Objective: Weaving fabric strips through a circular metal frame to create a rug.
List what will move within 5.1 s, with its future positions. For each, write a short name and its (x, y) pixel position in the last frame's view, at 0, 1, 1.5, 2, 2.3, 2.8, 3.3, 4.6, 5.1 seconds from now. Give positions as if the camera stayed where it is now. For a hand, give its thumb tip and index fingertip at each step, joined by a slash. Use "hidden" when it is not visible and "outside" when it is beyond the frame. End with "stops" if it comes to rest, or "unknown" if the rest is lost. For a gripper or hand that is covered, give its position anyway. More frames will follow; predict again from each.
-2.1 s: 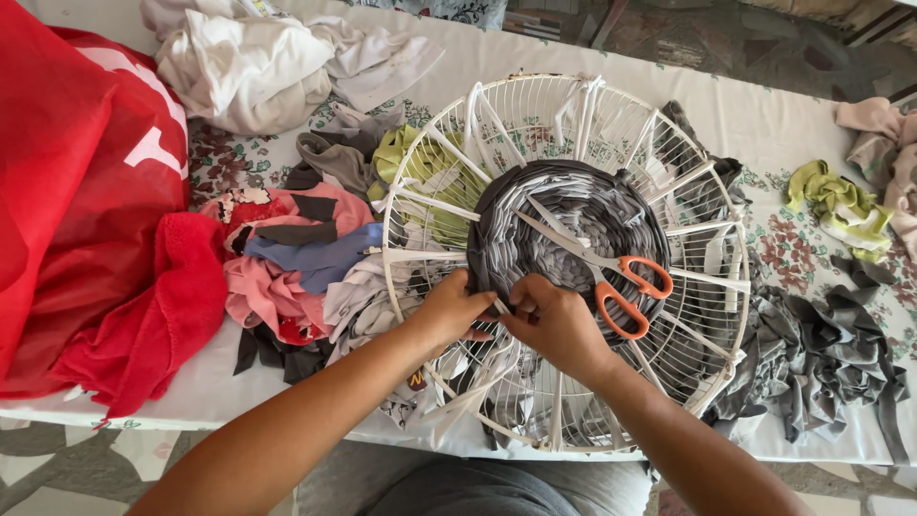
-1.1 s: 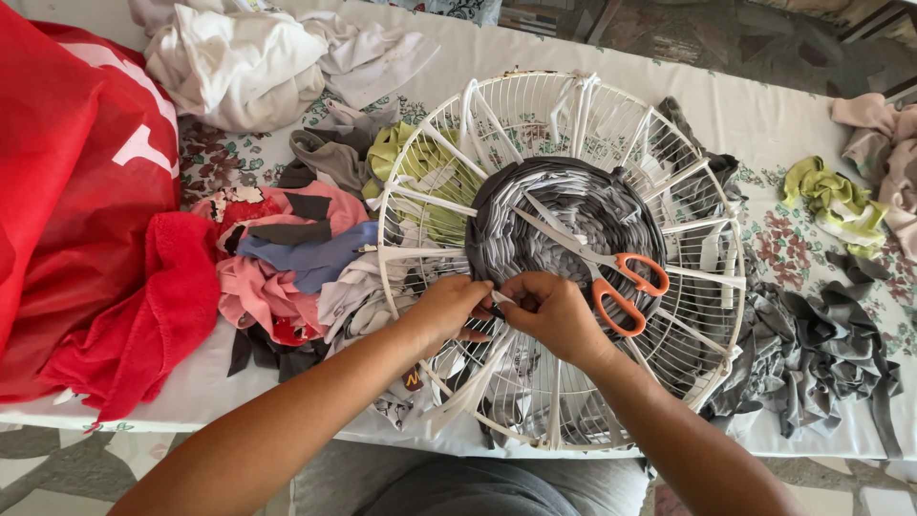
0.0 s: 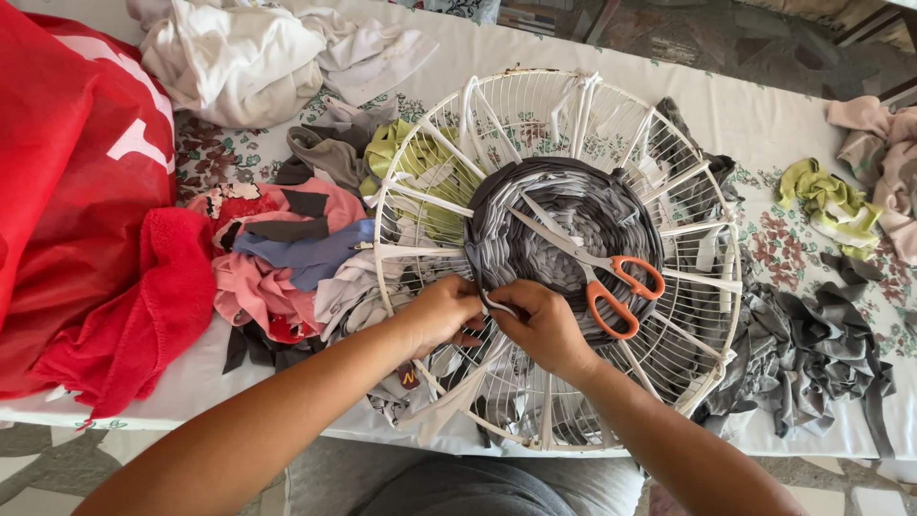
white fabric strip: (493, 310) (495, 307) (467, 313) (482, 310) (495, 292) (498, 293) (491, 296) (480, 316) (477, 316)
left hand: (481, 304)/(480, 296) (479, 305)/(468, 318) (439, 342)/(420, 338) (463, 328)/(443, 337) (467, 272)/(489, 232) (488, 315)/(478, 312) (485, 304)/(493, 312) (444, 356)/(430, 348) (446, 315)/(471, 263)
right hand: (497, 318)/(488, 302) (491, 322)/(497, 311) (494, 319)/(489, 304) (475, 341)/(487, 339) (478, 331)/(503, 357) (485, 321)/(499, 356) (489, 315)/(499, 350) (485, 326)/(490, 349) (487, 324)/(481, 344)

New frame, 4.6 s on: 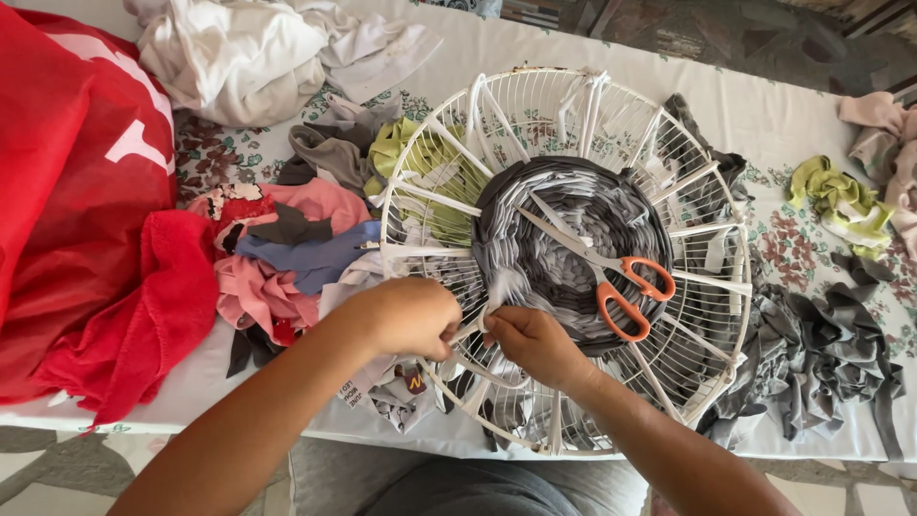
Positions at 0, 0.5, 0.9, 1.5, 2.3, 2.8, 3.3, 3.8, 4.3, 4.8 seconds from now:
white fabric strip: (483, 315) (479, 315) (479, 315) (496, 283) (487, 294) stops
left hand: (446, 356)/(432, 348) (448, 314)/(473, 262) (451, 309)/(463, 298) (495, 230)/(498, 220) (492, 289)/(486, 268) (479, 290)/(480, 286) (481, 287)/(481, 284) (479, 283)/(473, 280) (486, 278)/(476, 278) (488, 275)/(476, 276)
right hand: (487, 325)/(492, 349) (489, 324)/(483, 344) (488, 341)/(497, 326) (476, 357)/(487, 359) (468, 378)/(461, 361) (504, 311)/(493, 310) (506, 319)/(494, 307) (480, 319)/(481, 320) (484, 329)/(478, 333) (481, 330)/(479, 336)

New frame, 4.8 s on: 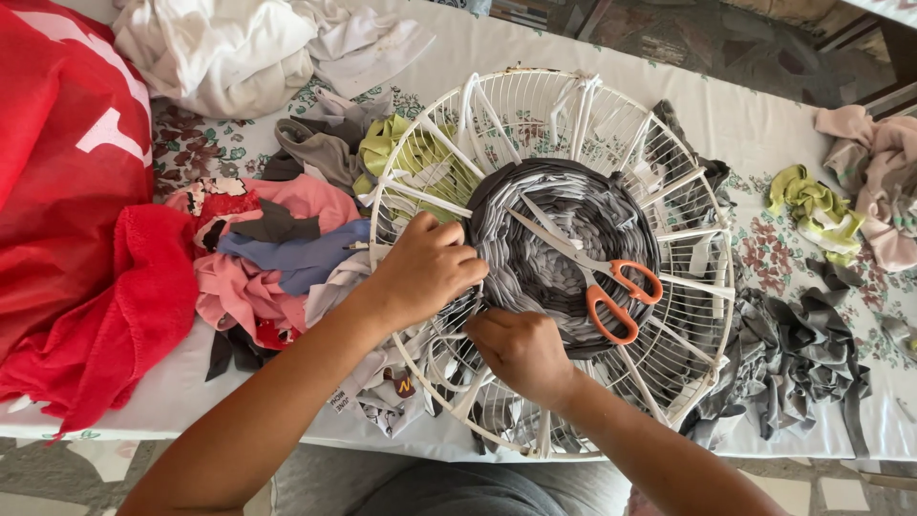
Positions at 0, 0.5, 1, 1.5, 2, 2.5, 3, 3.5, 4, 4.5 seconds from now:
white fabric strip: (479, 295) (489, 324) (493, 240) (484, 222) (484, 241) (482, 259) (484, 268) (535, 251) (483, 286) (496, 266)
left hand: (483, 273)/(470, 274) (478, 282)/(488, 281) (485, 287)/(480, 309) (479, 273)/(465, 295) (482, 284)/(482, 271) (475, 282)/(483, 279) (475, 278)/(480, 276) (481, 287)/(468, 287) (473, 286)/(465, 292) (491, 254)/(473, 261)
right hand: (474, 330)/(472, 335) (488, 333)/(467, 323) (510, 216)/(521, 187) (484, 285)/(482, 283) (498, 282)/(496, 274) (498, 288)/(502, 287) (490, 296)/(493, 284) (569, 212)/(589, 203) (490, 293)/(484, 271) (504, 262)/(496, 260)

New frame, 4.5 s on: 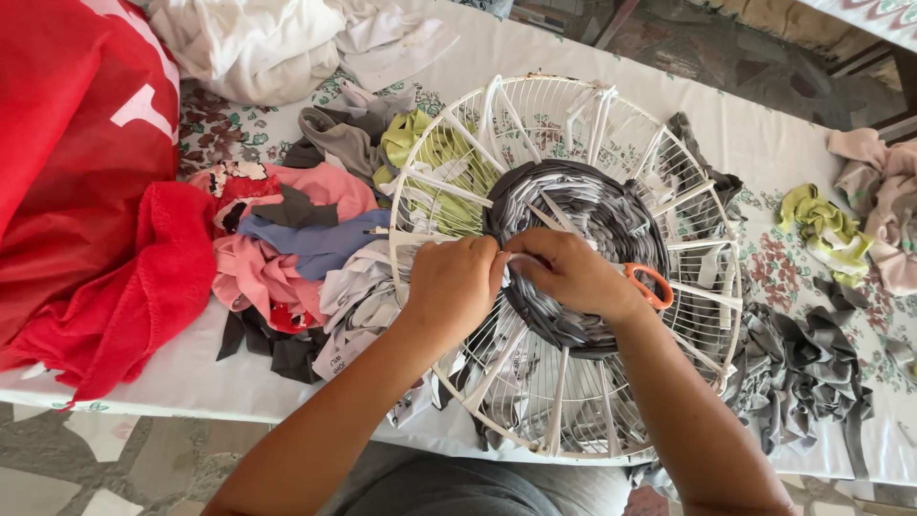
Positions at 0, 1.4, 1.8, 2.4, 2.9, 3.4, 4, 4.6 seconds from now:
white fabric strip: (509, 268) (498, 271) (499, 285) (503, 283) (496, 287) (527, 268) (484, 315) (488, 340)
left hand: (504, 257)/(485, 262) (493, 293)/(484, 265) (469, 302)/(467, 302) (492, 333)/(481, 337) (473, 341)/(472, 345) (485, 298)/(474, 307) (492, 289)/(472, 285) (509, 294)/(494, 304)
right hand: (517, 265)/(509, 263) (509, 280)/(506, 275) (519, 271)/(515, 280) (520, 217)/(522, 238) (529, 212)/(535, 234) (575, 233)/(579, 254) (482, 403)/(476, 388) (499, 297)/(497, 283)

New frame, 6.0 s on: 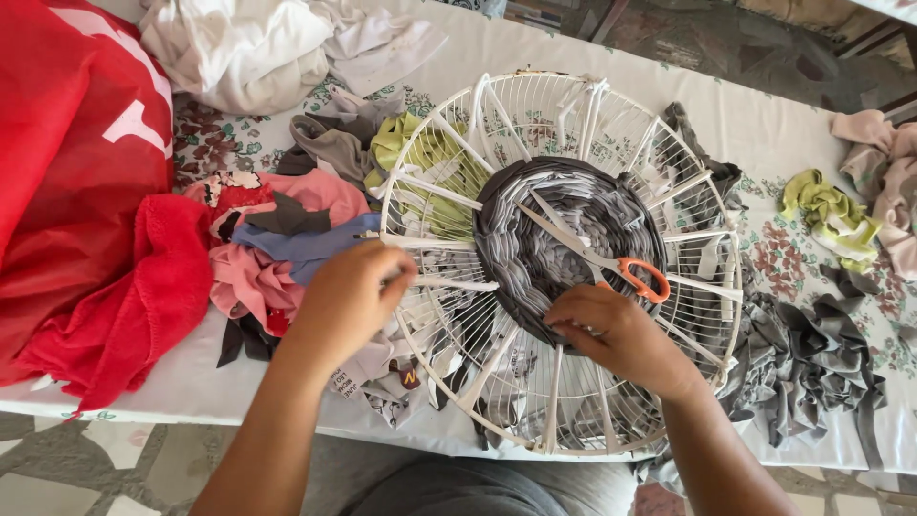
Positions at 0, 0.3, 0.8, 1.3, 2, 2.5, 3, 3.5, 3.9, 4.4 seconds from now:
white fabric strip: (444, 282) (373, 298) (394, 296) (394, 296) (394, 296) (394, 296) (394, 296) (453, 301) (517, 282) (590, 375)
left hand: (407, 280)/(411, 276) (471, 307)/(469, 300) (481, 377)/(466, 383) (472, 397)/(460, 385) (474, 403)/(463, 396) (483, 391)/(470, 386) (416, 346)/(402, 336) (439, 306)/(429, 309) (499, 281)/(502, 286) (382, 190)/(381, 157)
right hand: (559, 326)/(547, 320) (541, 338)/(538, 327) (534, 332)/(529, 312) (531, 343)/(525, 309) (608, 305)/(607, 265) (607, 298)/(614, 258) (610, 304)/(627, 264) (605, 314)/(617, 269) (604, 314)/(612, 268) (609, 328)/(631, 279)

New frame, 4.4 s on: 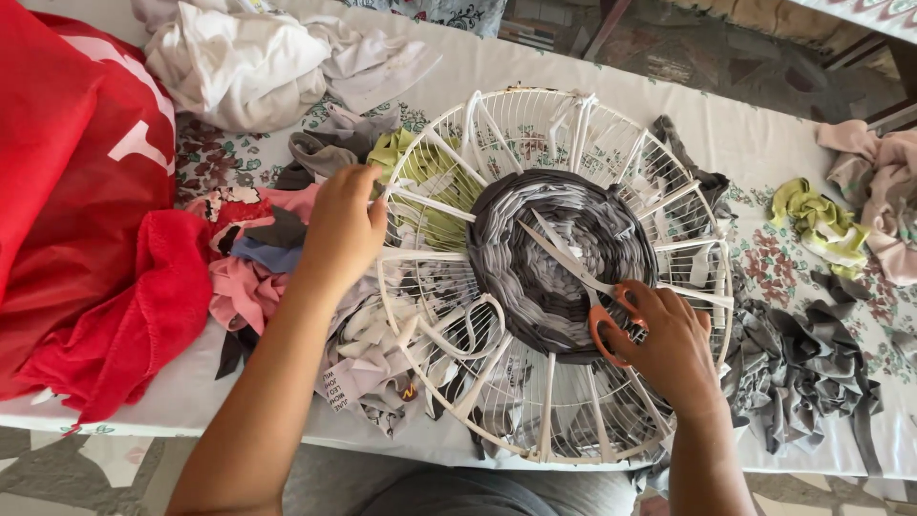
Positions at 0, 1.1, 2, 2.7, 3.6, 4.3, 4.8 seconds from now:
round white wire frame with woven rug: (557, 269) (554, 246) (547, 242) stops
orange-handled scissors: (589, 282) (603, 238) (620, 230) (570, 254) stops
left hand: (379, 203)/(377, 171) (417, 337)/(411, 299) (445, 399)/(442, 387) (435, 416)/(433, 414) (432, 409)/(430, 394) (434, 408)/(433, 385) (427, 401)/(426, 394)
right hand: (605, 334)/(625, 286) (651, 264)/(650, 215) (646, 286)/(638, 284) (458, 389)/(455, 378) (464, 401)/(458, 385) (466, 404)/(463, 392) (456, 396)/(454, 384)

